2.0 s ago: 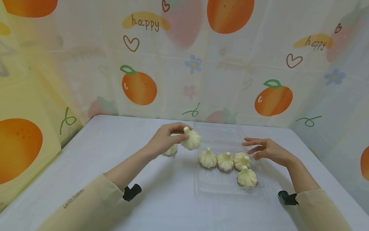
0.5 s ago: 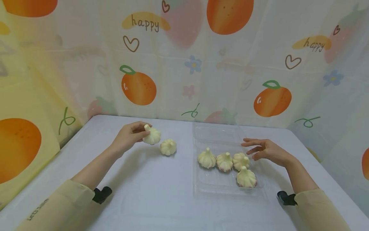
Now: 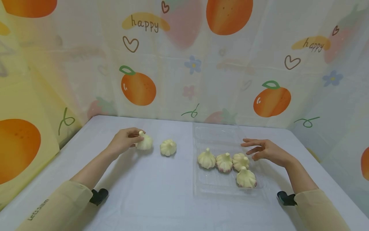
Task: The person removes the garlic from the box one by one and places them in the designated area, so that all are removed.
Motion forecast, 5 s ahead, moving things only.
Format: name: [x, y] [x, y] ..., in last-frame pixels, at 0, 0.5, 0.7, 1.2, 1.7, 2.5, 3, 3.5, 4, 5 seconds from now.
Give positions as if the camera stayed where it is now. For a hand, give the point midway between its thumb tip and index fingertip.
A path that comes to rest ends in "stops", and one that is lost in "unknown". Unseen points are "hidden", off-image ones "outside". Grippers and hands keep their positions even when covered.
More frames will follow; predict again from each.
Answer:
left hand: [141, 136] [141, 137] [142, 138] [142, 139] [143, 139] [142, 136] [139, 132] [138, 126] [154, 121] [211, 147]

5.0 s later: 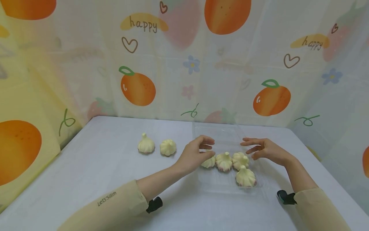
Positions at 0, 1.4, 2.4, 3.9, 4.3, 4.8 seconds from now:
garlic bulb with purple spots: [246, 177] [246, 177] [246, 178] [246, 172] [242, 169] [233, 160]
left hand: [210, 147] [242, 165] [242, 169] [242, 162] [237, 159] [227, 150]

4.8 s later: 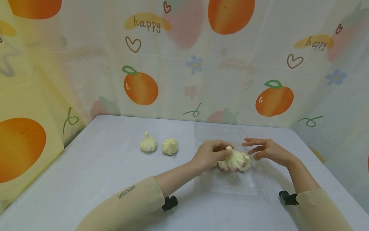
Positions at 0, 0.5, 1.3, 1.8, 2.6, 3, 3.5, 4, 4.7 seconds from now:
garlic bulb with purple spots: [235, 160] [219, 152] [186, 136] [167, 127] [135, 122] [129, 127] [125, 134] [124, 137] [123, 140]
left hand: [230, 150] [214, 142] [178, 128] [158, 119] [126, 114] [120, 119] [119, 126] [119, 128] [119, 131]

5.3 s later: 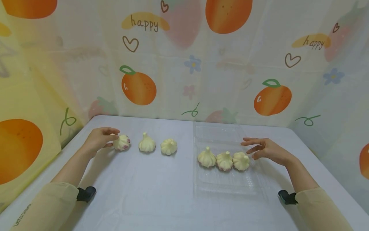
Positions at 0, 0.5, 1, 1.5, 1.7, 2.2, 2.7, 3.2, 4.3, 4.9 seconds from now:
left hand: [117, 134] [115, 129] [111, 122] [121, 114] [133, 116] [158, 126] [178, 138] [194, 144] [207, 144] [207, 147]

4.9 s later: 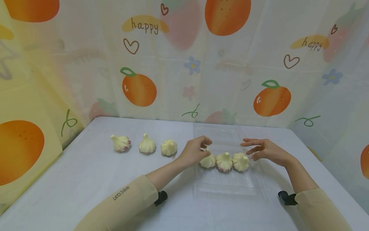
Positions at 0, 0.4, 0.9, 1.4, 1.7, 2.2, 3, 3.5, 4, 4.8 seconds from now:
white garlic bulb: [208, 160] [208, 160] [208, 160] [208, 159] [208, 158] [209, 156] [201, 151] [190, 152] [178, 153] [165, 160]
left hand: [207, 148] [207, 150] [205, 150] [206, 150] [206, 149] [206, 146] [198, 143] [186, 143] [175, 145] [163, 150]

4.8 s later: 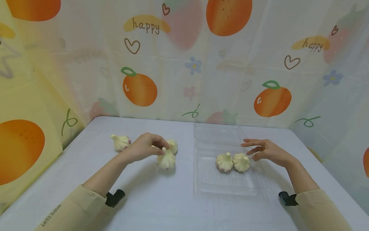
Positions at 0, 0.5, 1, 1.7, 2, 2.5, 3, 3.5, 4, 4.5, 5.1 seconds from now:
left hand: [163, 150] [164, 155] [164, 156] [165, 157] [165, 156] [167, 152] [173, 147] [188, 146] [205, 152] [218, 153] [224, 151]

